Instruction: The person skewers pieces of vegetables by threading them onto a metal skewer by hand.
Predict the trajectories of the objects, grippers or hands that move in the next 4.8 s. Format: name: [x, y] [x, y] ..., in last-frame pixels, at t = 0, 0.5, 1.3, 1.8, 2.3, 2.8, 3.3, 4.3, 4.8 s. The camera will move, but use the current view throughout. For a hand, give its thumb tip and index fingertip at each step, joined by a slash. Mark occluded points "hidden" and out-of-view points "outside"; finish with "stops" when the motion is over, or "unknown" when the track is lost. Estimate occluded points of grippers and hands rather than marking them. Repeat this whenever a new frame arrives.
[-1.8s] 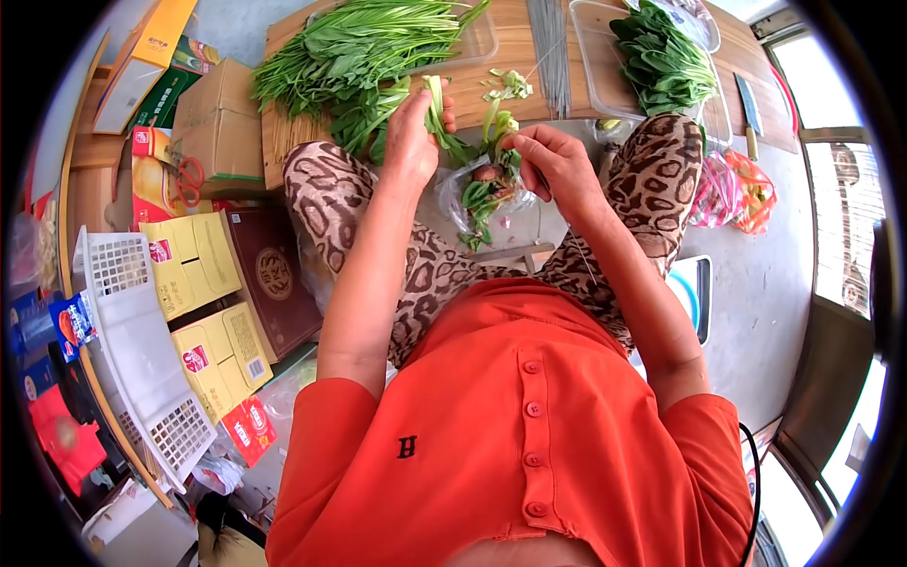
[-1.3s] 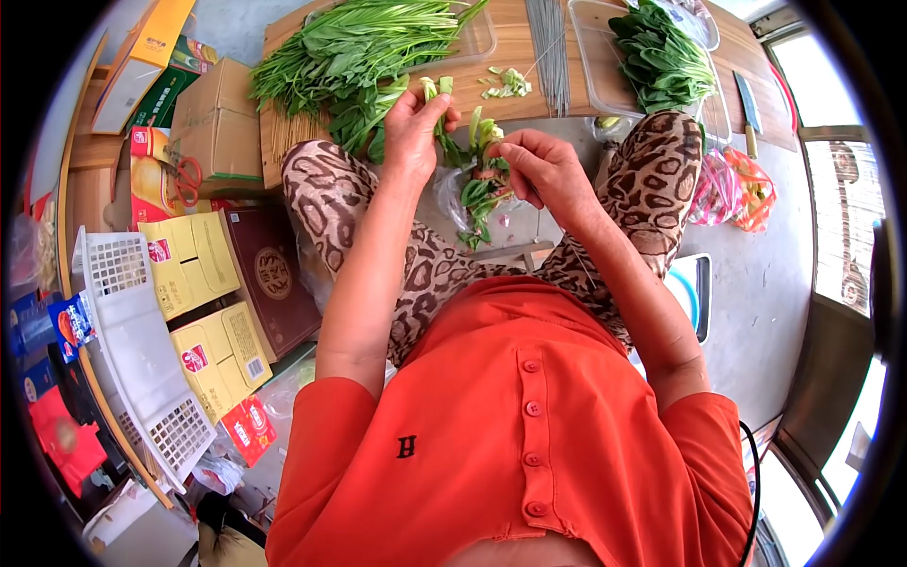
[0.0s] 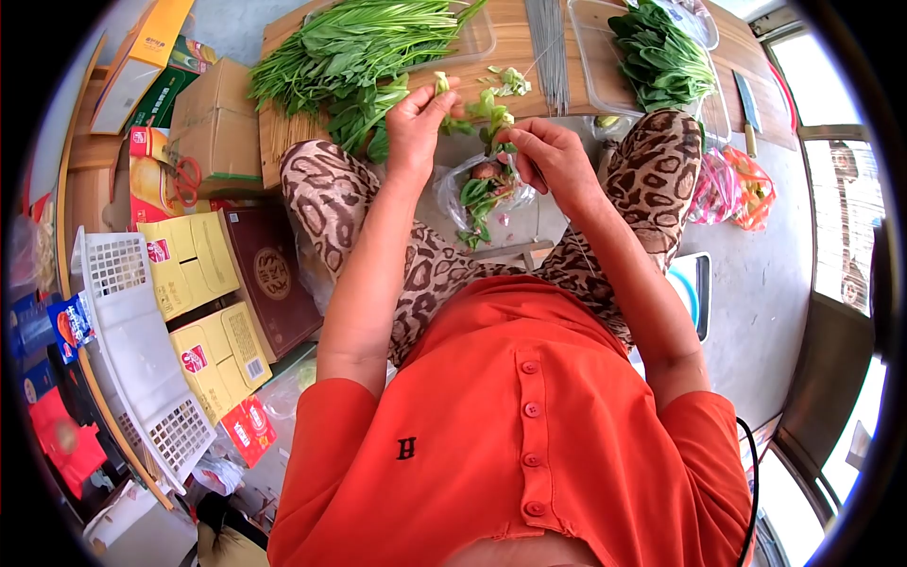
metal skewer with threaded greens: [497, 119] [489, 130] [489, 136] [490, 137] [490, 138] [487, 132] [494, 132] [508, 138] [524, 126]
leafy green stalk: [444, 102] [445, 111] [440, 116] [438, 115] [448, 121] [458, 126] [462, 135] hidden hidden
right hand: [515, 129]/[501, 142] [509, 145]/[498, 156] [508, 151]/[499, 163] [510, 151]/[498, 162] [508, 150]/[498, 162] [502, 141]/[489, 153] [515, 136]/[501, 152] [530, 147]/[520, 162] [544, 136]/[531, 149]

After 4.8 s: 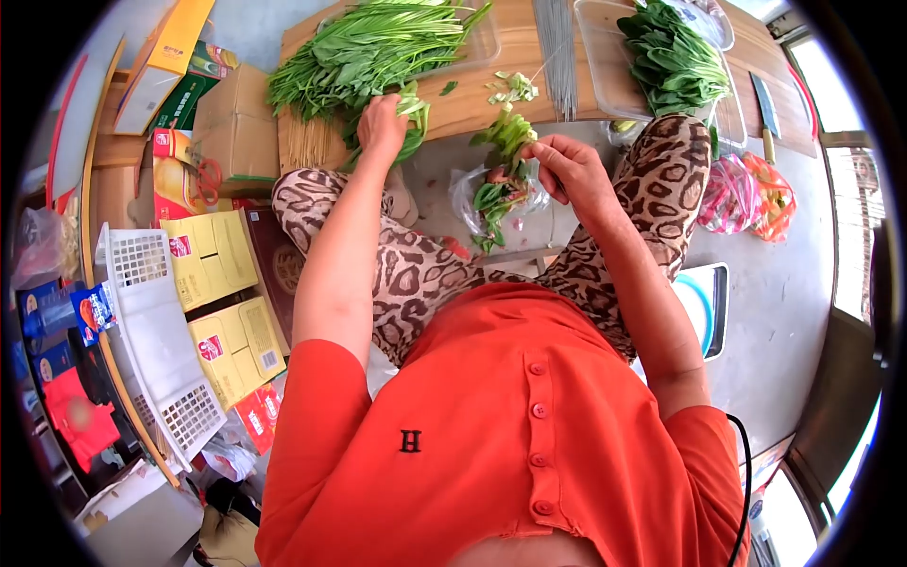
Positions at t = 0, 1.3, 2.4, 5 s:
leafy green stalk: [405, 116] [436, 148] [438, 149] [449, 148]
left hand: [403, 117]/[398, 102] [434, 103]/[435, 99] [443, 104]/[446, 97] [459, 99]/[478, 96]
right hand: [537, 144]/[525, 157] [523, 149]/[513, 161] stops

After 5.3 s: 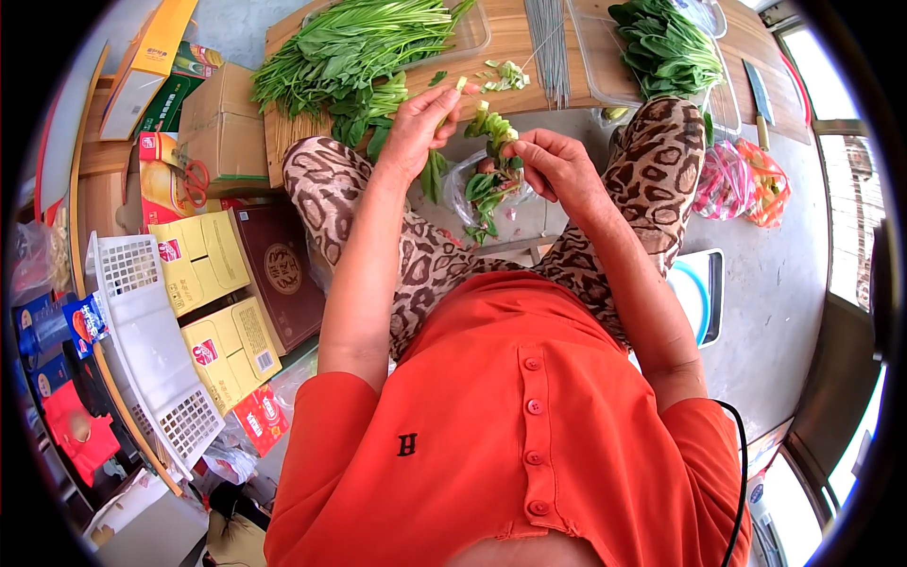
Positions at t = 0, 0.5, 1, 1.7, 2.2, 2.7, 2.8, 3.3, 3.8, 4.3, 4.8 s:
leafy green stalk: hidden hidden [439, 132] [423, 121] [436, 119] [438, 122] [439, 123] [438, 131] [434, 141] [458, 133] [446, 150]
left hand: [454, 91]/[472, 89] [465, 103]/[478, 103] [445, 103]/[452, 78] [424, 95]/[423, 85] [433, 96]/[438, 86] unknown

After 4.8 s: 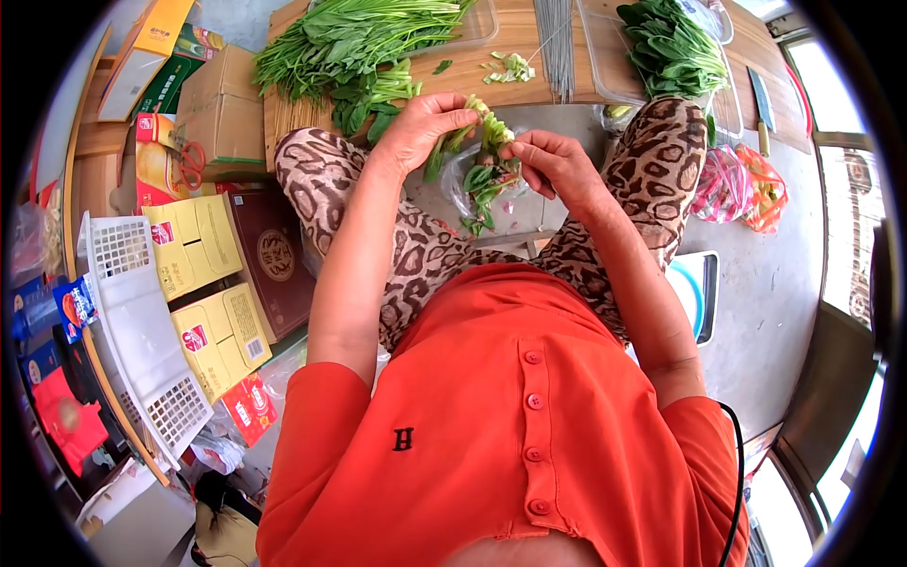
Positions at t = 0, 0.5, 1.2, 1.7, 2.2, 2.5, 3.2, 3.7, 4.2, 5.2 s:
leafy green stalk: hidden hidden [421, 101] [437, 93] [446, 101] [451, 102] [455, 105] [455, 105] [457, 102] hidden
leafy green stalk: hidden hidden hidden [421, 82] [433, 87] [439, 88] [443, 89] [444, 89] [448, 88] [453, 94]
left hand: [476, 116]/[484, 114] [426, 93]/[430, 84] [424, 107]/[413, 107] [430, 82]/[428, 74] [443, 82]/[442, 79] [448, 85]/[449, 78] [451, 87]/[450, 76] [452, 88]/[450, 78] [454, 88]/[452, 78] [456, 92]/[458, 85]

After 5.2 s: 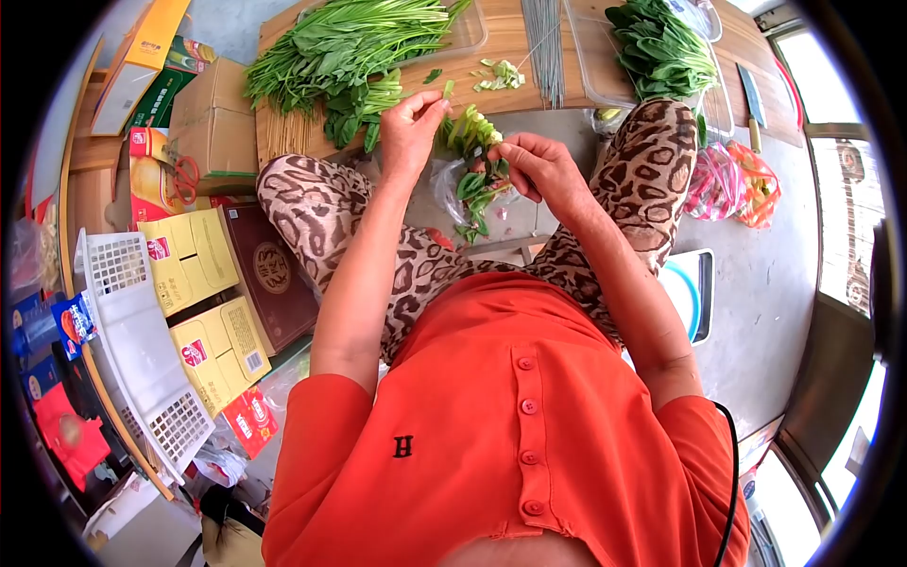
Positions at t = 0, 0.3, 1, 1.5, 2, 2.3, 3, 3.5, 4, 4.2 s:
leafy green stalk: [442, 105] [443, 105] [443, 105] [466, 116] hidden hidden hidden hidden hidden hidden
leafy green stalk: hidden hidden hidden hidden hidden hidden [369, 56] [366, 43] [375, 72] [370, 80]
leafy green stalk: hidden hidden hidden hidden hidden hidden [357, 45] [349, 42] [355, 75] [343, 66]
left hand: [445, 103]/[447, 96] [445, 104]/[445, 94] [444, 103]/[440, 95] [461, 112]/[463, 100] [389, 104]/[391, 94] [382, 110]/[384, 100] [356, 34]/[351, 26] [342, 31]/[342, 28] [327, 44]/[340, 50] [354, 46]/[363, 47]

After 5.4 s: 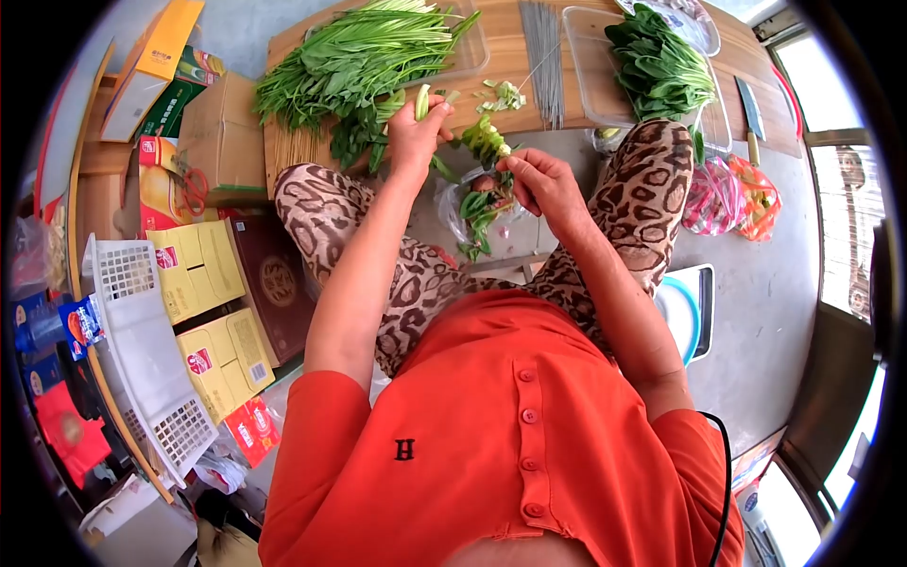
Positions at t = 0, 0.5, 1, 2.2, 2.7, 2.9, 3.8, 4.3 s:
leafy green stalk: [441, 125] [447, 130] [451, 129] [469, 126] hidden hidden hidden hidden
leafy green stalk: [422, 111] [429, 113] [432, 114] [453, 125] [443, 131] [437, 126] stops
left hand: [446, 107]/[444, 102] [454, 111]/[452, 107] [457, 111]/[454, 106] [472, 122]/[471, 117] [454, 118]/[464, 110] [452, 116]/[453, 111] [460, 118]/[455, 117] [460, 118]/[454, 117]

